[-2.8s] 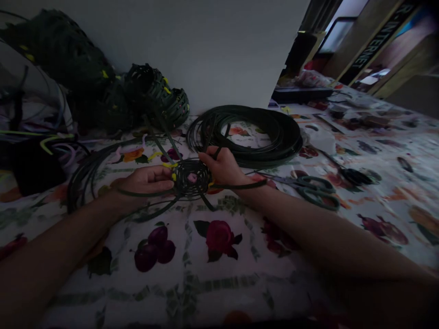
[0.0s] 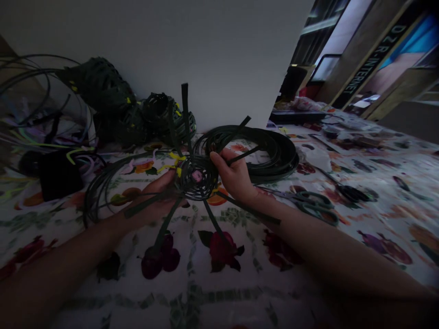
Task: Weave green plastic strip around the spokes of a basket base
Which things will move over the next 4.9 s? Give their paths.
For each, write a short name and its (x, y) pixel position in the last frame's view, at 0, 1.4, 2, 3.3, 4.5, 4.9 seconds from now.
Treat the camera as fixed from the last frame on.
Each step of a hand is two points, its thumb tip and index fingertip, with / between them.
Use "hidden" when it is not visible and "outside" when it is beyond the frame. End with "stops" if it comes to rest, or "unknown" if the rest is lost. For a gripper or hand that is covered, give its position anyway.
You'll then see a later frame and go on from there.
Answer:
green woven basket base with spokes: (197, 176) (180, 205) (183, 211) (177, 197) (195, 179) (194, 182)
left hand: (187, 196)/(187, 176) (185, 182)/(182, 184) (187, 187)/(188, 193) (174, 176)/(171, 189) (188, 187)/(183, 203) (189, 193)/(181, 208)
right hand: (211, 153)/(225, 168) (202, 184)/(196, 186) (200, 179)/(200, 183) (186, 179)/(200, 194) (204, 164)/(214, 178) (201, 167)/(214, 182)

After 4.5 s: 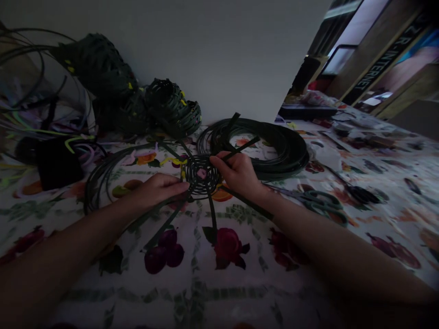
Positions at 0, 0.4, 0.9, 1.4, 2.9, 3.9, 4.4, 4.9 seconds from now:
green woven basket base with spokes: (201, 174) (200, 176) (198, 180) (198, 181) (198, 178) (195, 189) (193, 192) (199, 182)
left hand: (194, 182)/(188, 198) (195, 188)/(186, 204) (192, 190)/(180, 203) (190, 191)/(182, 202) (186, 180)/(173, 192) (190, 180)/(181, 179) (187, 178)/(179, 181) (188, 175)/(185, 182)
right hand: (211, 158)/(221, 173) (209, 161)/(221, 178) (207, 164)/(217, 179) (206, 165)/(214, 179) (209, 162)/(216, 178) (201, 171)/(215, 185) (200, 174)/(203, 182) (206, 165)/(207, 173)

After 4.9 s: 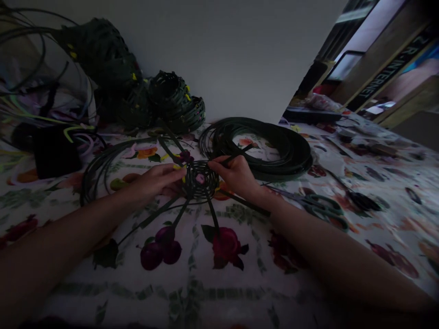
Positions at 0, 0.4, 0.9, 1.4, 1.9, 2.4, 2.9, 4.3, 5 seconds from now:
green woven basket base with spokes: (200, 179) (201, 178) (198, 183) (193, 182) (198, 183) (193, 186) (193, 186) (197, 186) (199, 183)
left hand: (190, 172)/(186, 179) (192, 183)/(182, 189) (191, 188)/(177, 193) (181, 176)/(174, 179) (206, 187)/(205, 169) (226, 146)/(233, 135) (203, 152)/(212, 141) (210, 191)/(195, 170) (209, 186)/(197, 169)
right hand: (209, 163)/(209, 170) (211, 162)/(210, 171) (207, 168)/(209, 176) (207, 171)/(208, 175) (205, 171)/(208, 177) (205, 172)/(208, 180) (203, 174)/(208, 180) (208, 176)/(209, 184) (209, 175)/(209, 183)

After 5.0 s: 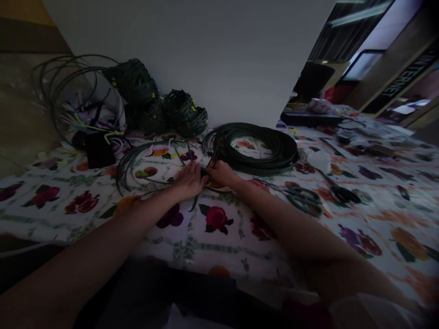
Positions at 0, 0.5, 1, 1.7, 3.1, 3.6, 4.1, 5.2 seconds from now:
green woven basket base with spokes: (200, 175) (199, 174) (201, 179) (200, 177) (200, 176) (201, 171) (215, 160) (205, 167)
left hand: (207, 177)/(199, 165) (208, 174)/(200, 165) (209, 175)/(200, 165) (208, 175)/(200, 164) (207, 175)/(200, 164) (208, 171)/(200, 156) (152, 141)/(143, 120) (193, 169)/(190, 171)

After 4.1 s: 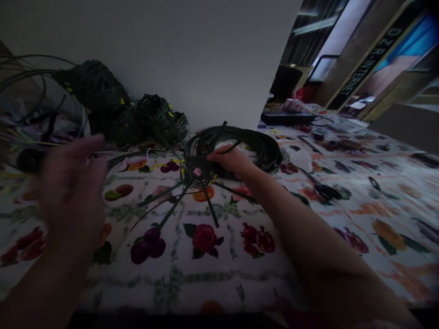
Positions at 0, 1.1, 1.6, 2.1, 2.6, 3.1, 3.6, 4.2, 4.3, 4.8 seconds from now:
green woven basket base with spokes: (198, 172) (186, 182) (187, 177) (206, 160) (185, 192) (185, 221) (189, 226) (181, 218) (182, 221) (182, 214)
left hand: (108, 164)/(96, 137) (172, 186)/(170, 187) (174, 179)/(170, 174) (193, 147)/(189, 138) (158, 207)/(174, 189) (150, 185)/(157, 183) (189, 211)/(180, 206) (185, 208)/(178, 209) (185, 211)/(178, 211) (186, 206)/(186, 206)
right hand: (208, 158)/(216, 163) (197, 164)/(197, 170) (197, 162)/(211, 165) (206, 158)/(219, 162) (195, 166)/(203, 172) (187, 195)/(196, 199) (186, 201)/(192, 205) (186, 194)/(191, 198) (187, 193)/(189, 196) (185, 180)/(191, 193)

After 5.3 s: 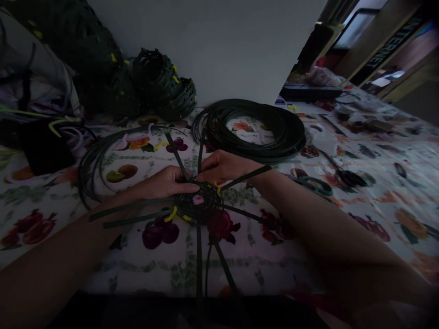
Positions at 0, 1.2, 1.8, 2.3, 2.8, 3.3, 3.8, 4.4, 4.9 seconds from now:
green woven basket base with spokes: (198, 200) (201, 198) (200, 199) (199, 199) (200, 201) (198, 208) (198, 213) (190, 186) (194, 197)
left hand: (202, 188)/(195, 191) (201, 189)/(198, 187) (199, 172)/(188, 186) (195, 161)/(186, 187) (200, 186)/(196, 189) (200, 191)/(191, 196) (202, 193)/(187, 199) (186, 167)/(184, 174) (195, 177)/(192, 183)
right hand: (197, 179)/(212, 182) (201, 178)/(213, 181) (201, 179)/(212, 182) (199, 179)/(211, 183) (203, 181)/(214, 185) (222, 160)/(229, 165) (226, 165)/(260, 174) (228, 165)/(234, 164) (200, 172)/(203, 176)

